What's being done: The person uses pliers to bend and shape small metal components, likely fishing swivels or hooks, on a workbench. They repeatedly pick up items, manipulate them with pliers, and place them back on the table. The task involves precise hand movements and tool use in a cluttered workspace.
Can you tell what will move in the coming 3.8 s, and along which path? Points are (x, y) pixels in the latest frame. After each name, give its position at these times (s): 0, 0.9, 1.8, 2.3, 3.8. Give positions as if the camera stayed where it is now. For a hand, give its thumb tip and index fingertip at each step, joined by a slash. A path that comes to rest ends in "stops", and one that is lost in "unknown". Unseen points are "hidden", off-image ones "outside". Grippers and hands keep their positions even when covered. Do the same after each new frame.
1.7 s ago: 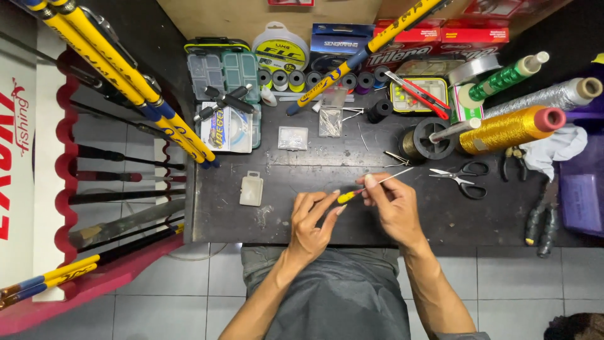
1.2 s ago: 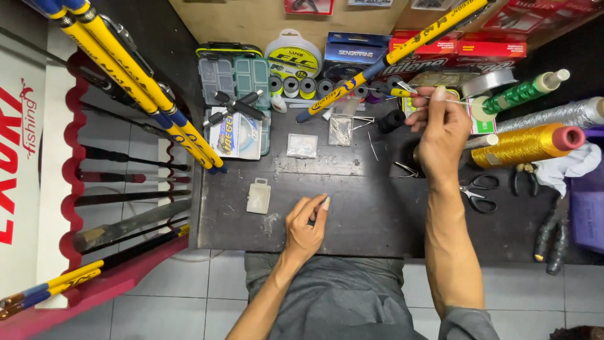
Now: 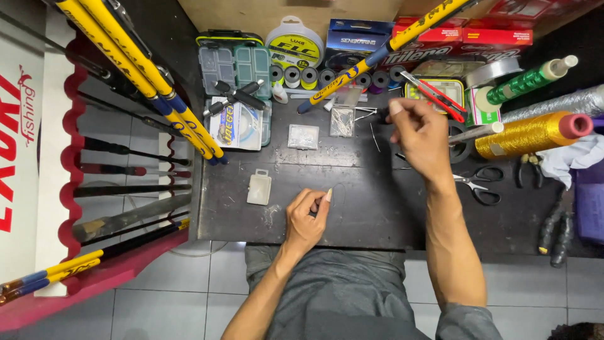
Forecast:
left hand: (327, 195)/(327, 197) (333, 206)/(324, 220) (332, 207)/(324, 219) (332, 207)/(324, 221) (336, 204)/(326, 220)
right hand: (395, 106)/(392, 102) (367, 139)/(369, 132) (336, 148)/(336, 135) (336, 148)/(339, 129) (547, 147)/(551, 146)

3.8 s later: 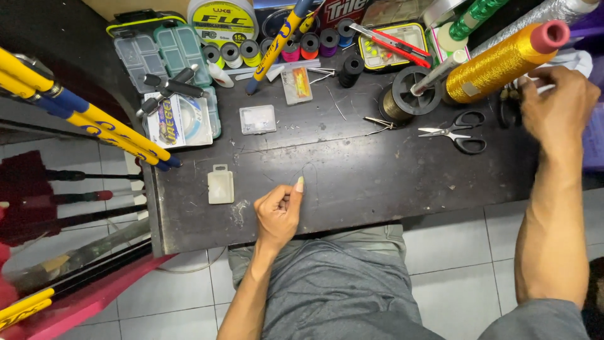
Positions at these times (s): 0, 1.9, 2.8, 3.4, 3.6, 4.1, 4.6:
small pliers with yellow and black handles: (512, 99) hidden (304, 101) (320, 109) stops
left hand: (302, 185)/(296, 205) (310, 188)/(306, 199) (318, 143)/(311, 118) (265, 134)/(261, 80) (270, 132)/(271, 82) (259, 126)/(262, 84) (270, 132)/(273, 100)

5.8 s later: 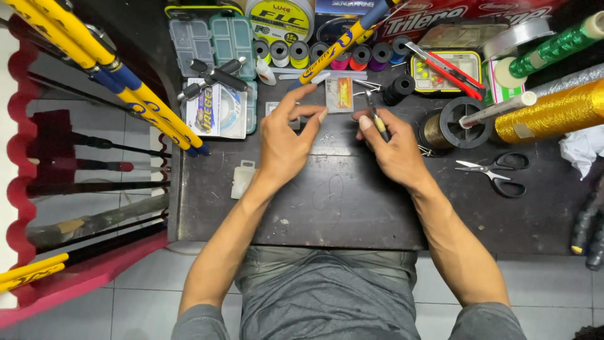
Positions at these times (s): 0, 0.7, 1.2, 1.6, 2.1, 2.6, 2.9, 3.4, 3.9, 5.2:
small pliers with yellow and black handles: (378, 122) (409, 75) (406, 74) (410, 77) (411, 78) (412, 79) (413, 80) (419, 87) (418, 84) (423, 81)
tiny metal pin: hidden (397, 15) (398, 25) (402, 29) (404, 30) (404, 31) (406, 31) (409, 40) (408, 38) (409, 34)
left hand: (323, 115)/(318, 86) (381, 36)/(360, 3) (384, 42)/(365, 11) (387, 48)/(367, 17) (389, 51)/(370, 20) (390, 51)/(370, 20) (389, 53)/(370, 22) (396, 56)/(380, 31) (395, 53)/(380, 29) (392, 49)/(379, 19)
right hand: (361, 121)/(354, 116) (386, 71)/(368, 48) (382, 66)/(367, 33) (386, 70)/(373, 40) (386, 67)/(369, 49) (386, 68)/(370, 48) (387, 66)/(369, 50) (387, 68)/(409, 106) (385, 72)/(400, 98) (385, 68)/(413, 100)

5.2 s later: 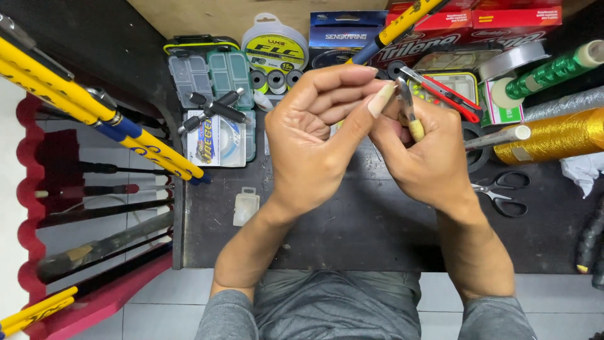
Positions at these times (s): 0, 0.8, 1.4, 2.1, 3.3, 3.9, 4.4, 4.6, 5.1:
small pliers with yellow and black handles: (413, 124) (500, 107) (542, 127) (540, 126) (531, 124) (411, 124) (471, 101) (481, 106) (493, 118)
left hand: (379, 104)/(365, 75) (326, 137)/(334, 125) (283, 166)/(304, 153) (288, 176)/(314, 148) (314, 155)/(322, 139) (379, 92)/(354, 66) (283, 127)/(268, 119) (262, 161)/(256, 150) (271, 181)/(270, 154)
right hand: (376, 110)/(404, 142) (535, 79)/(484, 61) (520, 97)/(470, 80) (517, 100)/(468, 83) (499, 102)/(453, 87) (384, 115)/(369, 108) (438, 83)/(412, 78) (453, 84)/(425, 81) (469, 92)/(432, 85)

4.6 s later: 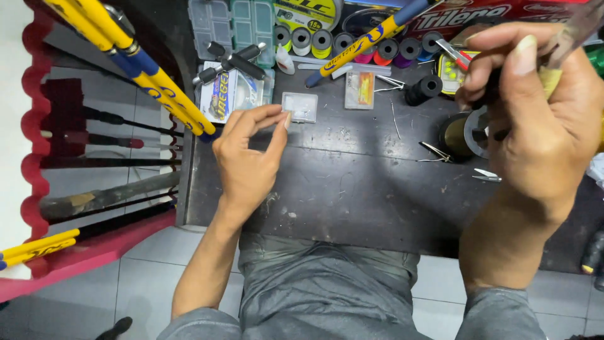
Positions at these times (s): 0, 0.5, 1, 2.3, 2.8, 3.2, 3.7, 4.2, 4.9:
small pliers with yellow and black handles: (550, 74) (563, 88) (565, 87) (494, 101) (458, 101) (447, 98) (453, 96) (453, 98) (457, 103)
tiny metal pin: hidden hidden hidden (392, 74) (453, 49) (446, 45) (451, 46) (451, 47) (452, 52)
left hand: (285, 121)/(279, 108) (285, 148)/(288, 119) (290, 144)/(289, 113) (381, 91)/(363, 51) (438, 71)/(423, 32) (433, 66)/(420, 33) (436, 63)/(427, 34) (437, 64)/(426, 36) (441, 70)/(430, 43)
right hand: (525, 44)/(486, 42) (546, 52)/(493, 48) (554, 60)/(496, 49) (452, 81)/(426, 80) (431, 84)/(412, 58) (421, 83)/(406, 63) (429, 78)/(412, 64) (427, 81)/(411, 74) (431, 75)/(411, 90)

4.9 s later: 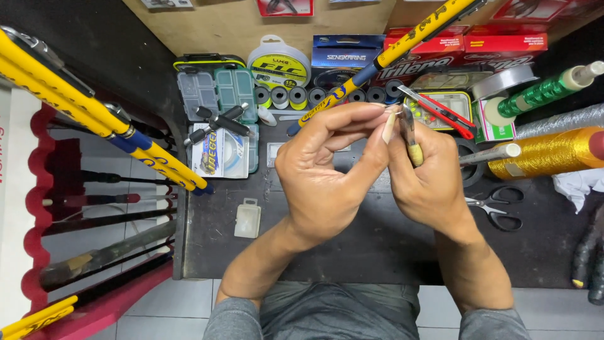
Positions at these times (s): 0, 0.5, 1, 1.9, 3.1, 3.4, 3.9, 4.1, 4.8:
small pliers with yellow and black handles: (413, 148) (415, 143) (493, 121) (490, 133) (492, 136) stops
left hand: (388, 130)/(375, 111) (388, 126)/(375, 106) (334, 138)/(337, 123) (288, 170)/(301, 168) (285, 154)/(302, 137) (280, 165)/(302, 143) (281, 182)/(305, 164) (280, 183)/(303, 166) (294, 178)/(318, 161)
right hand: (387, 127)/(374, 139) (385, 122)/(411, 160) (448, 101)/(450, 130) (439, 113)/(444, 134) (442, 118)/(445, 136) stops

